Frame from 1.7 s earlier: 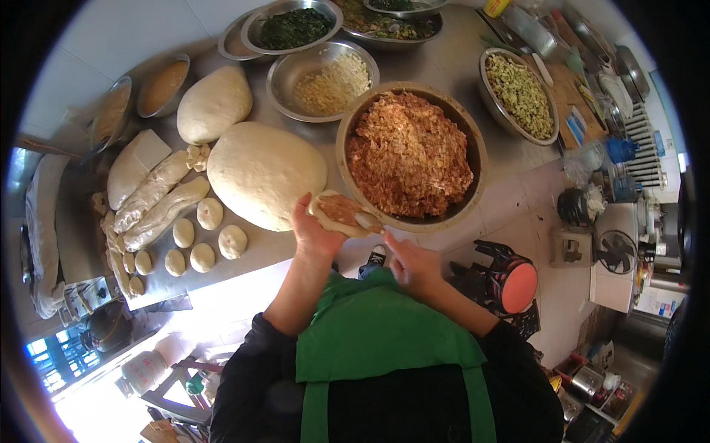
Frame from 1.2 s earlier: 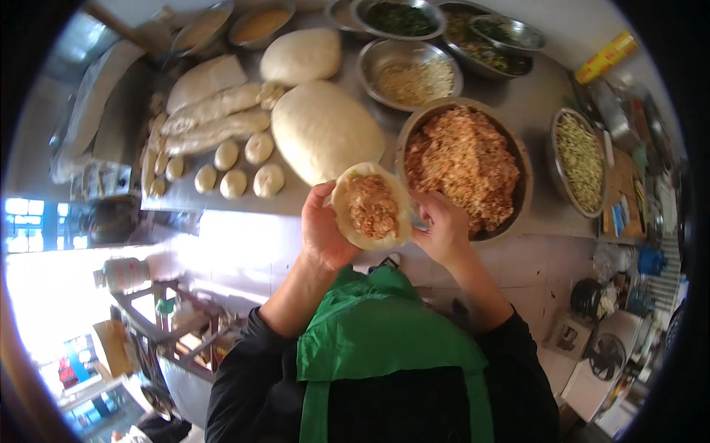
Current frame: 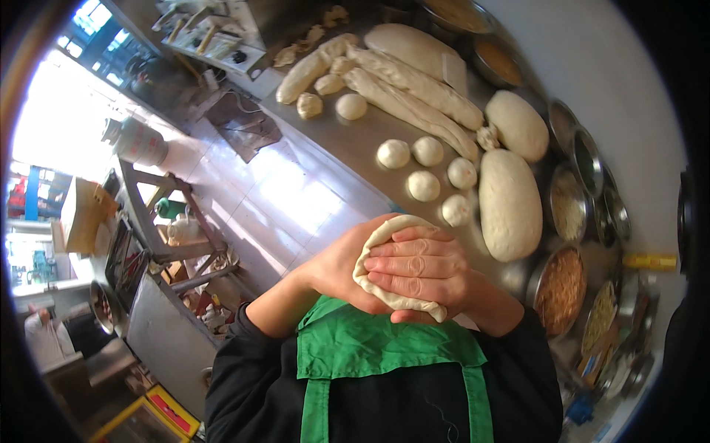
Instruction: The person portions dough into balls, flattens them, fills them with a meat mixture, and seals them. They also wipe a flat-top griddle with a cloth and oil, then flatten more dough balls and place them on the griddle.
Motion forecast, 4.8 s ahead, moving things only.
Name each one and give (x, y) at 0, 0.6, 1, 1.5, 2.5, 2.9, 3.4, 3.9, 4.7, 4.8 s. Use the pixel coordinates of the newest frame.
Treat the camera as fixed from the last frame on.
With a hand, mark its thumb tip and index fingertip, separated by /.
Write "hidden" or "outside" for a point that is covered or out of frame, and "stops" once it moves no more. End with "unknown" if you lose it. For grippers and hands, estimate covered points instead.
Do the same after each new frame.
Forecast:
meat-filled dough bun: (399, 269) (347, 123) (284, 61) (330, 72) (316, 59) (314, 57) (277, 69) (269, 76) (279, 79) (282, 79)
left hand: (392, 309)/(423, 232) (358, 169)/(368, 90) (283, 76)/(303, 55) (301, 61)/(318, 31) (326, 71)/(348, 57) (329, 67)/(335, 63) (314, 67)/(317, 66) (322, 76)/(334, 76) (328, 103)/(354, 93) (331, 111)/(358, 100)
right hand: (387, 322)/(379, 279) (379, 185)/(353, 66) (280, 66)/(291, 41) (362, 61)/(336, 59) (290, 66)/(337, 28) (342, 38)/(326, 28) (260, 67)/(269, 51) (251, 68)/(265, 56) (262, 63)/(272, 57) (267, 62)/(276, 56)

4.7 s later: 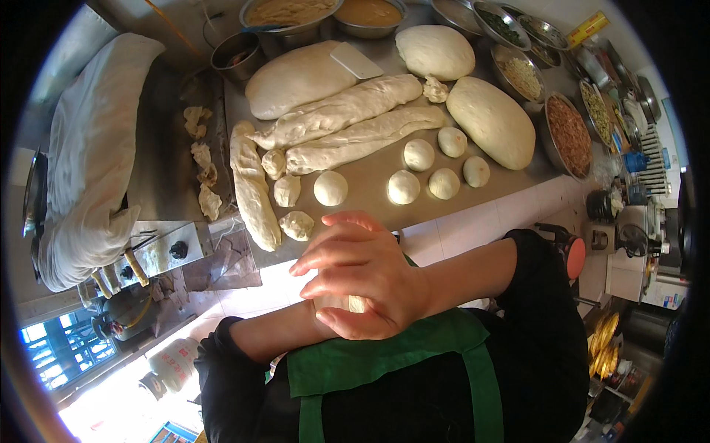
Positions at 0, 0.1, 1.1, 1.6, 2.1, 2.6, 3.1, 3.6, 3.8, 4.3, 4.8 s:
meat-filled dough bun: (356, 302) (356, 298) (472, 151) (477, 138) (430, 147) (361, 222) (366, 191) (358, 183) stops
small scrap of dough: hidden hidden (436, 66) (435, 90) (435, 90) (435, 90) (435, 90) (435, 90) (435, 90) (435, 90) hidden
left hand: (403, 261)/(409, 230) (412, 264)/(418, 230) (450, 78)/(447, 53) (451, 100)/(459, 85) (428, 152)/(425, 143) (356, 217)/(355, 193) (321, 226)/(321, 221) (304, 248)/(303, 245) (306, 267)/(303, 263) (200, 300)/(210, 297) (76, 297)/(56, 293)
right hand: (322, 313)/(317, 295) (323, 305)/(320, 292) (483, 137)/(471, 136) (490, 127)/(479, 121) (436, 138)/(428, 124) (353, 227)/(351, 201) (355, 193)/(352, 170) (375, 184)/(370, 167) (368, 196)/(358, 181) (243, 233)/(242, 231) (101, 221)/(83, 157)

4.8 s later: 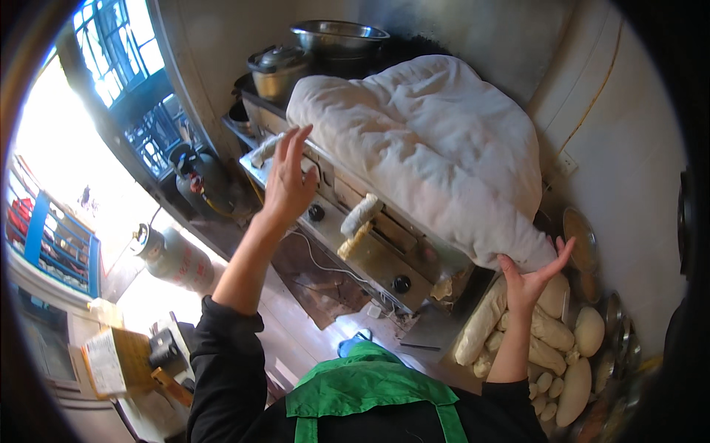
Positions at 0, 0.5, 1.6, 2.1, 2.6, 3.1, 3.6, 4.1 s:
white quilted cover: (433, 150) (469, 89) (451, 178) (444, 199) (503, 214) outside hidden outside
left hand: (313, 170)/(314, 129) (335, 8)/outside (400, 112)/(393, 101) (405, 82)/(400, 79) (481, 79)/(472, 72) unknown
right hand: (508, 252)/(567, 235) (598, 109)/(624, 116) (525, 245)/(524, 231) (522, 231)/(524, 236) (561, 391)/(562, 383) unknown

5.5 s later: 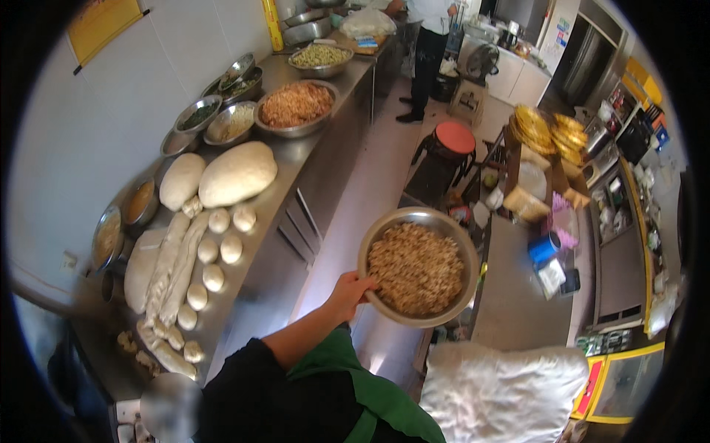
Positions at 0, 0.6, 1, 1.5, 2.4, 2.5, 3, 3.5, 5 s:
steel bowl of pale brown filling: (417, 267) (297, 150) (271, 122) (259, 115) (293, 88) (294, 89) (280, 93) (278, 93) (275, 81)
steel bowl of diced zucchini: (321, 59) (321, 59) (321, 59) (322, 55) (282, 56) (281, 57) (283, 45) stops
steel bowl of chopped scallions: (236, 73) (236, 73) (236, 73) (236, 73) (236, 73) (236, 73) (236, 73) (241, 74) (255, 55)
left hand: (375, 284)/(377, 281) (272, 189)/(272, 186) (259, 160)/(257, 156) (267, 136)/(259, 138) (317, 95)/(310, 100) (321, 94)/(314, 99) (314, 96)/(306, 100) (309, 96)/(302, 100) (302, 89)/(299, 92)
right hand: (485, 442)/outside (442, 239)/(450, 237) (379, 119)/(378, 119) (353, 71)/(351, 74) (296, 74)/(296, 74) (296, 69)/(296, 71) (281, 71)/(280, 74) (252, 66)/(251, 68) (293, 73)/(290, 76)

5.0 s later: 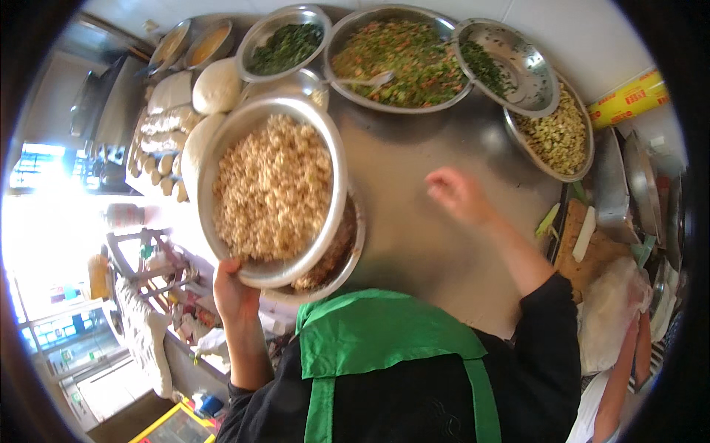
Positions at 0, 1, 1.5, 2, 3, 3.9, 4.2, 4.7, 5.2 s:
steel bowl of pale brown filling: (272, 190) (246, 258) (469, 238) (495, 233) stops
steel bowl of dark leafy greens: (284, 44) (284, 44) (284, 44) (284, 44) (271, 51) (405, 354) (421, 350) (432, 351) (431, 332)
large basin of red minced meat: (327, 246) (327, 246) (327, 246) (327, 246) (322, 226) (330, 217) (343, 212) (336, 216) (341, 225)
left hand: (230, 262)/(239, 254) (236, 317)/(234, 316) (431, 252)/(431, 250) (416, 269)/(424, 256) (242, 216)/(252, 209) (244, 216)/(252, 214) (261, 219)/(269, 212) (252, 220)/(264, 217) (247, 237)/(265, 244)
right hand: (438, 183)/(435, 177) (390, 205)/(381, 218) (501, 294)/(496, 284) (468, 274)/(466, 267) (309, 77)/(314, 81) (391, 396)/(390, 406) (398, 386)/(401, 386) (396, 386)/(403, 375) (380, 327)/(376, 315)

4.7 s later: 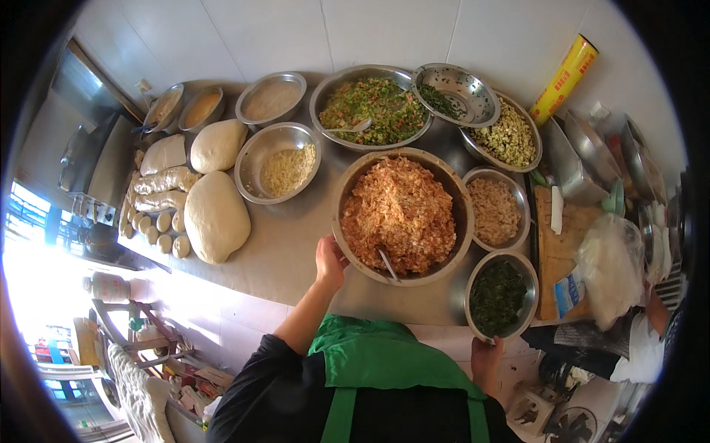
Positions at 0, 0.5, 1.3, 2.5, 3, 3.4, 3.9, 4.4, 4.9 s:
steel bowl of dark leafy greens: (501, 296) (503, 264) (503, 264) (503, 264) (503, 264) (503, 264) (503, 264) (503, 264) hidden
steel bowl of minced garlic: (277, 163) (277, 163) (287, 161) (410, 132) (401, 129) stops
left hand: (332, 236)/(340, 233) (325, 257)/(341, 262) (262, 196)/(262, 195) (366, 147)/(370, 150) (330, 155)/(339, 157) (254, 186)/(257, 185) (219, 256)/(218, 251) (168, 271)/(168, 266) (149, 269)/(149, 265)
right hand: (494, 338)/(490, 331) (471, 281)/(458, 280) (446, 283)/(434, 281) (472, 277)/(478, 271) (450, 213)/(453, 205) (397, 200)/(399, 186) (274, 239)/(269, 225) (200, 223)/(196, 207) (205, 208)/(206, 186)

